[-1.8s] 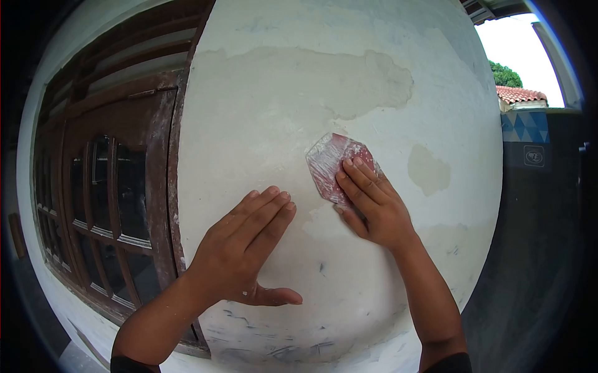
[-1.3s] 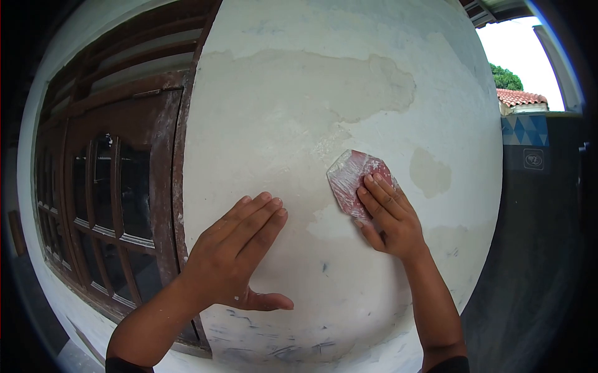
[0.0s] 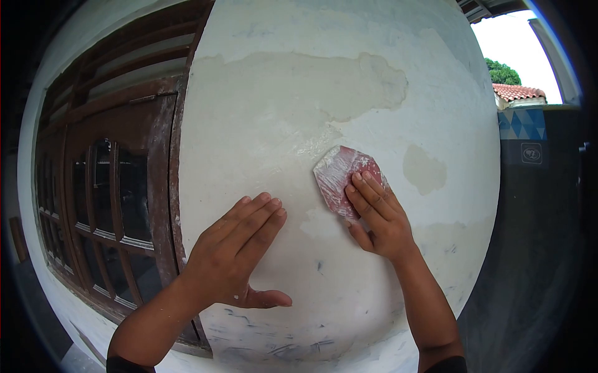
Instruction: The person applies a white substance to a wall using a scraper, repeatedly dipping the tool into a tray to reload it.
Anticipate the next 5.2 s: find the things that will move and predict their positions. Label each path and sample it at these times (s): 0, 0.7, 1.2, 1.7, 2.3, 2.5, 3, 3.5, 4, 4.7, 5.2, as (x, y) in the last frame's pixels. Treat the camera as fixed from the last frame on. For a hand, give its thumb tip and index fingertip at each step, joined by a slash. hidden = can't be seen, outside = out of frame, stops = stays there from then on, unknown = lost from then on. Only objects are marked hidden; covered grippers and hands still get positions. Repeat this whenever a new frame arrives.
red plaster-smeared scraper: (348, 181) (343, 187) (351, 175) (325, 161) (356, 183) (339, 162) (337, 165) (342, 178) (349, 171) (353, 171) (340, 164)
right hand: (350, 217)/(348, 186) (340, 223)/(343, 192) (347, 214)/(347, 183) (333, 199)/(329, 167) (354, 217)/(352, 190) (341, 200)/(339, 169) (339, 201)/(337, 172) (343, 214)/(340, 187) (348, 206)/(347, 179) (348, 205)/(353, 178) (340, 203)/(343, 175)

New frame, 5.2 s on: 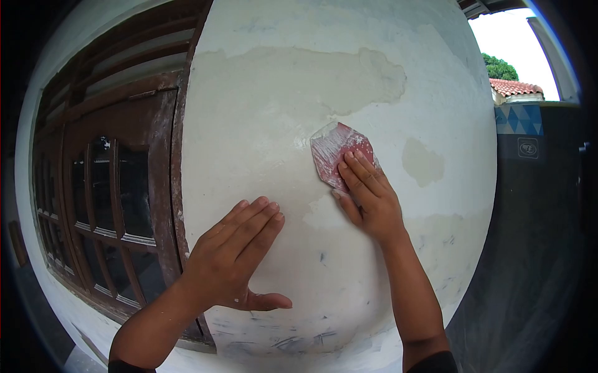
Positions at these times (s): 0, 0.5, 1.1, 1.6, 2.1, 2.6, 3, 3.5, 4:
red plaster-smeared scraper: (342, 157) (332, 162) (345, 197) (369, 352) outside outside outside outside outside
right hand: (342, 195)/(344, 167) (331, 199)/(331, 171) (340, 234)/(342, 208) (389, 363)/(377, 360) outside outside outside outside outside

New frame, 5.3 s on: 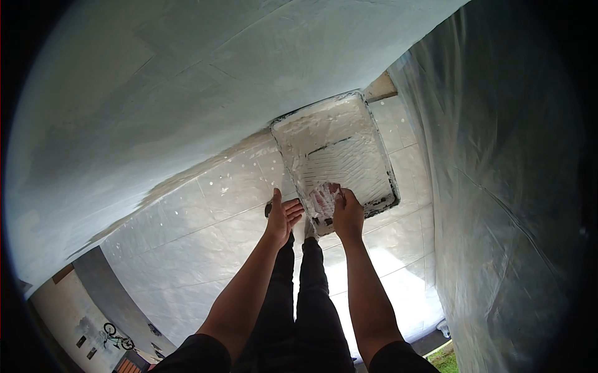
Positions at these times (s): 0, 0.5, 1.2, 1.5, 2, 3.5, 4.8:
red plaster-smeared scraper: (325, 200) (319, 198) (317, 196) (321, 195) (319, 193) (372, 251) hidden
right hand: (336, 196)/(337, 191) (331, 192)/(331, 187) (329, 189)/(329, 184) (336, 188)/(335, 185) (331, 187)/(330, 182) (404, 269)/(389, 246) unknown

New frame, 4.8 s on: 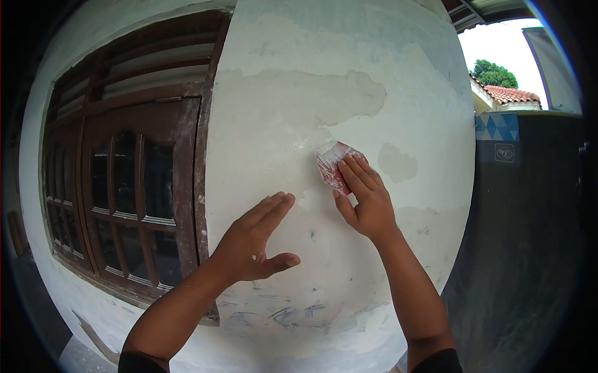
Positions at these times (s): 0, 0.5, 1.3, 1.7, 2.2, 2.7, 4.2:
red plaster-smeared scraper: (341, 167) (337, 146) (340, 139) (337, 140) (347, 144) (352, 141) (346, 146)
left hand: (305, 267)/(287, 200) (303, 241)/(290, 177) (292, 235)/(292, 164) (296, 217)/(297, 152) (287, 223)/(288, 156) (285, 226)/(286, 161) (287, 228)/(290, 163)
right hand: (339, 190)/(345, 162) (336, 171)/(337, 142) (343, 164)/(344, 137) (339, 165)/(341, 138) (346, 168)/(348, 143) (350, 164)/(354, 138) (345, 171)/(349, 145)

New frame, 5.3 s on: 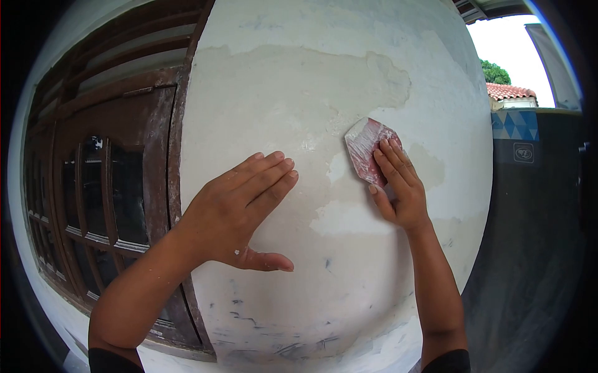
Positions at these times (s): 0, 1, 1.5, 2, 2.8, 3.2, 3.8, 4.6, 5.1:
red plaster-smeared scraper: (373, 151) (371, 145) (367, 148) (364, 151) (362, 123) (359, 125) (385, 127) (377, 132) (381, 130)

